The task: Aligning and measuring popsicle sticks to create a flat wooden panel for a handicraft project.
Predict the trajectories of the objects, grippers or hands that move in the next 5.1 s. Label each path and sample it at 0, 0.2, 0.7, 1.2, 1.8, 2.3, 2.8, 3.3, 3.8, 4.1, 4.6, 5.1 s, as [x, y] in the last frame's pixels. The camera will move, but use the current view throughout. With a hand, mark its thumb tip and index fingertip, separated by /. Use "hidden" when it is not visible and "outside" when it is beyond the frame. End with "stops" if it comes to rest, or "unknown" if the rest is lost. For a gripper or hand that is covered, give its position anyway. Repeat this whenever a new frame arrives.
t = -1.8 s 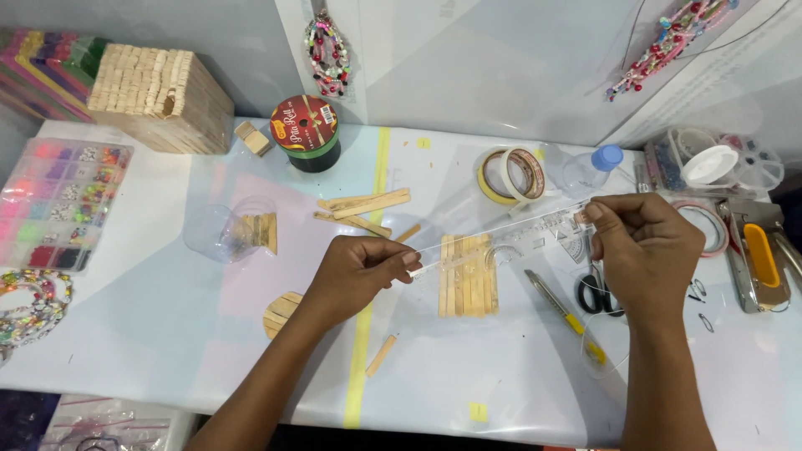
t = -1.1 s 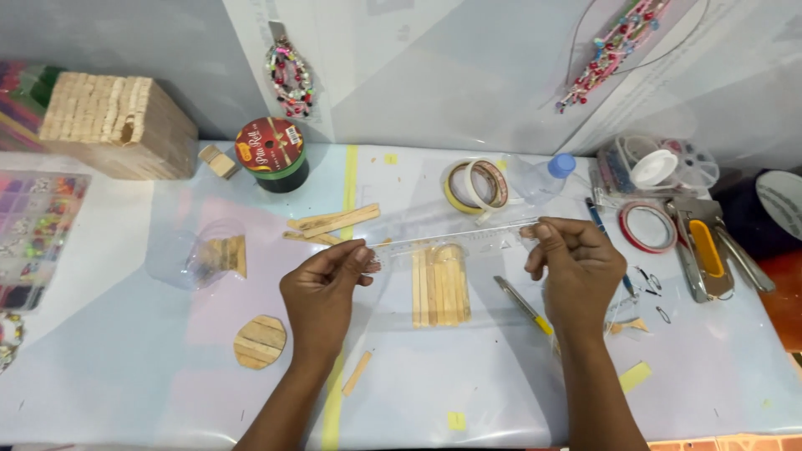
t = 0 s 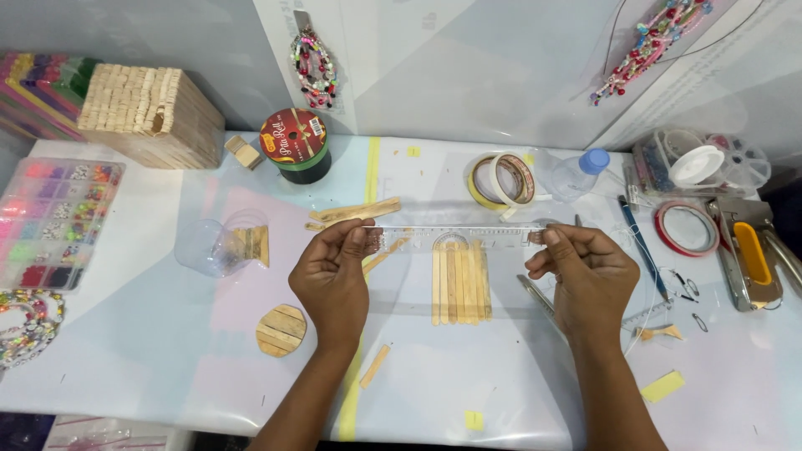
clear plastic ruler: [456, 239] [455, 239] [438, 335] [432, 343] [430, 342] [424, 337] [425, 333] stops
white thread: [541, 228] [540, 227] [639, 304] [616, 261] stops
short wooden stick piece: [375, 366] [375, 366] [375, 366] [375, 366] [375, 370] [360, 389] [367, 402] stops
left hand: [356, 229]/[360, 222] [355, 229]/[359, 222] [365, 300]/[367, 290] [366, 325]/[367, 309] [371, 391]/[375, 375] [381, 375]/[377, 361] [397, 347]/[392, 325] [396, 348]/[391, 324] [396, 347]/[390, 323] [395, 345]/[390, 323] [404, 340]/[401, 321] [448, 325]/[439, 295]
right hand: [551, 229]/[549, 225] [550, 229]/[549, 228] [683, 242]/[713, 221] [491, 360]/[492, 340] [481, 362]/[478, 333] [476, 358]/[484, 326] [484, 351]/[493, 323] [485, 349]/[497, 321] [485, 349]/[497, 322] [484, 350]/[497, 322] [486, 348]/[500, 314] [469, 349]/[476, 305]

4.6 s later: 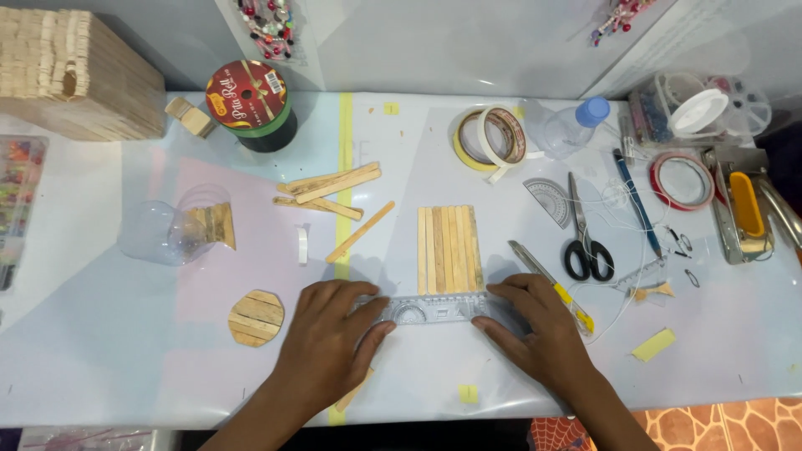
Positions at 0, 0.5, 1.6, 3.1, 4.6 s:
thin orange-brown popsicle stick: [361, 232] [361, 232] [361, 232] [410, 253] [392, 243]
left hand: [390, 323]/[386, 303] [436, 303]/[425, 271] [450, 300]/[436, 265] [408, 266]/[410, 240] [388, 291]/[410, 285]
right hand: [478, 323]/[492, 288] [460, 326]/[466, 279] [458, 326]/[466, 280] [444, 327]/[444, 275] [444, 329]/[441, 274]

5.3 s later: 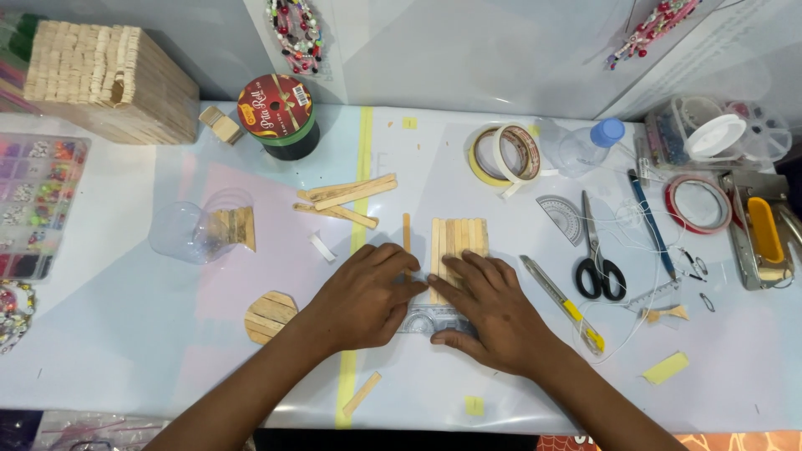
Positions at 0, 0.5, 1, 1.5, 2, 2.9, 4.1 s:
thin orange-brown popsicle stick: [407, 251] [408, 258] [408, 258] [410, 257] [426, 266] stops
left hand: [401, 296]/[422, 290] [417, 207]/[428, 183] [430, 176]/[449, 145] [409, 271]/[408, 236] [424, 281]/[426, 247] [431, 283]/[436, 245] [443, 290]/[449, 254]
right hand: [434, 339]/[431, 279] [435, 339]/[431, 280] [435, 339]/[431, 279] [433, 338]/[431, 278] [438, 331]/[441, 272] [438, 333]/[437, 272] [453, 301]/[466, 252]

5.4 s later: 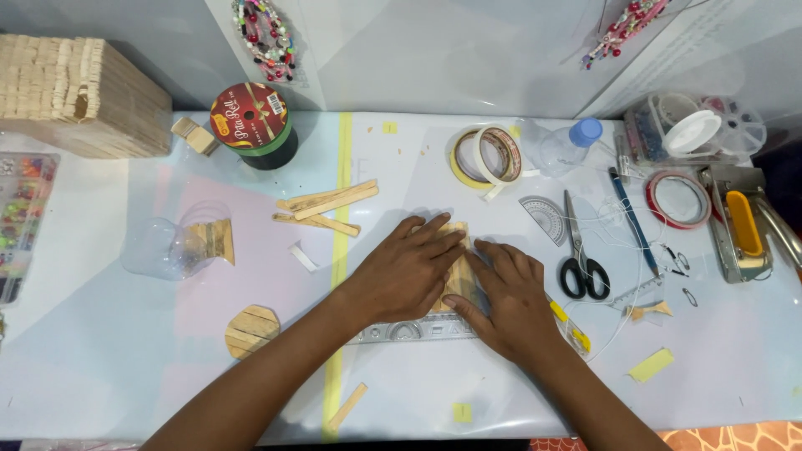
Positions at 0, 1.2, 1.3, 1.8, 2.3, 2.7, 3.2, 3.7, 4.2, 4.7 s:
left hand: [445, 274]/[464, 250] [444, 269]/[463, 244] [428, 271]/[443, 250] [417, 296]/[423, 261] [421, 306]/[433, 270] [425, 303]/[442, 270] [434, 305]/[448, 278] [425, 293]/[444, 266] [405, 286]/[428, 263] [396, 295]/[413, 270]
right hand: [449, 297]/[467, 257] [471, 289]/[472, 259] [481, 281]/[470, 263] [477, 281]/[465, 265] [443, 300]/[449, 259] [443, 304]/[448, 259] [441, 309]/[449, 259] [441, 312]/[451, 258] [440, 315]/[450, 263] [465, 321]/[475, 255]

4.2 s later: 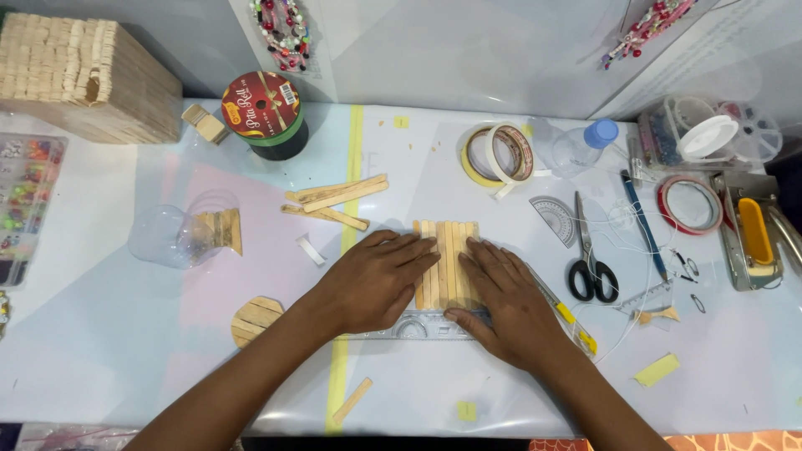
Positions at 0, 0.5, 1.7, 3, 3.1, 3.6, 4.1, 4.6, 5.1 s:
row of popsicle sticks: [449, 266] [451, 265] [451, 265] [451, 265] [451, 265] [451, 265] [469, 260] [460, 262] [458, 262]
left hand: [414, 282]/[438, 260] [406, 291]/[424, 266] [402, 344]/[400, 294] [412, 305]/[416, 270] [410, 305]/[413, 270] [398, 297]/[404, 261] [398, 297]/[405, 262] [408, 303]/[412, 266] [432, 291]/[442, 265]
right hand: [447, 312]/[459, 260] [473, 319]/[485, 253] [479, 345]/[489, 277] [479, 335]/[487, 277] [478, 335]/[486, 277] [482, 326]/[494, 269] [464, 335]/[469, 274] [444, 336]/[448, 280] [445, 316]/[450, 273]

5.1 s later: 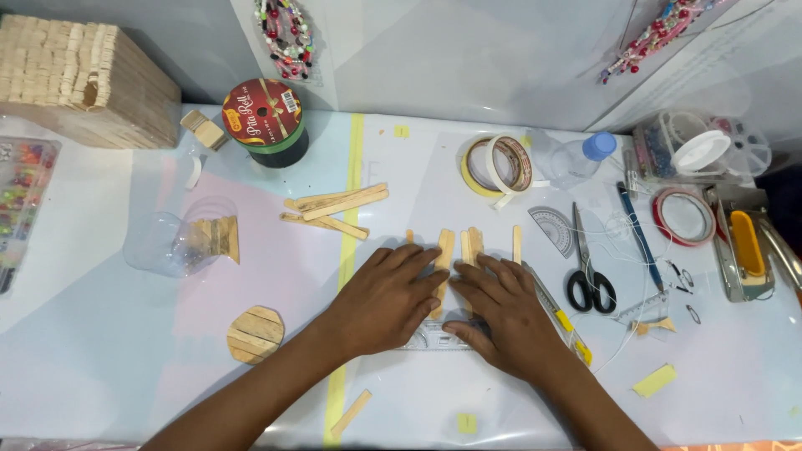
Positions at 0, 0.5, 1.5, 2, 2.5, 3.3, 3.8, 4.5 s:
thin orange-brown popsicle stick: [411, 271] [410, 270] [404, 272] hidden hidden [422, 280] stops
row of popsicle sticks: [459, 272] [453, 273] [453, 271] [455, 269] [458, 265] [441, 275] stops
left hand: [433, 301]/[443, 274] [433, 291]/[441, 261] [421, 287]/[425, 271] [433, 294]/[437, 268] [423, 295]/[428, 271] [427, 305]/[439, 259] [431, 307]/[440, 272] [418, 289]/[422, 249]
right hand: [446, 327]/[451, 283] [436, 330]/[436, 282] [449, 305]/[452, 277] [445, 308]/[451, 277] [448, 299]/[458, 262] [449, 297]/[446, 254] [444, 300]/[443, 257] [428, 305]/[424, 283]

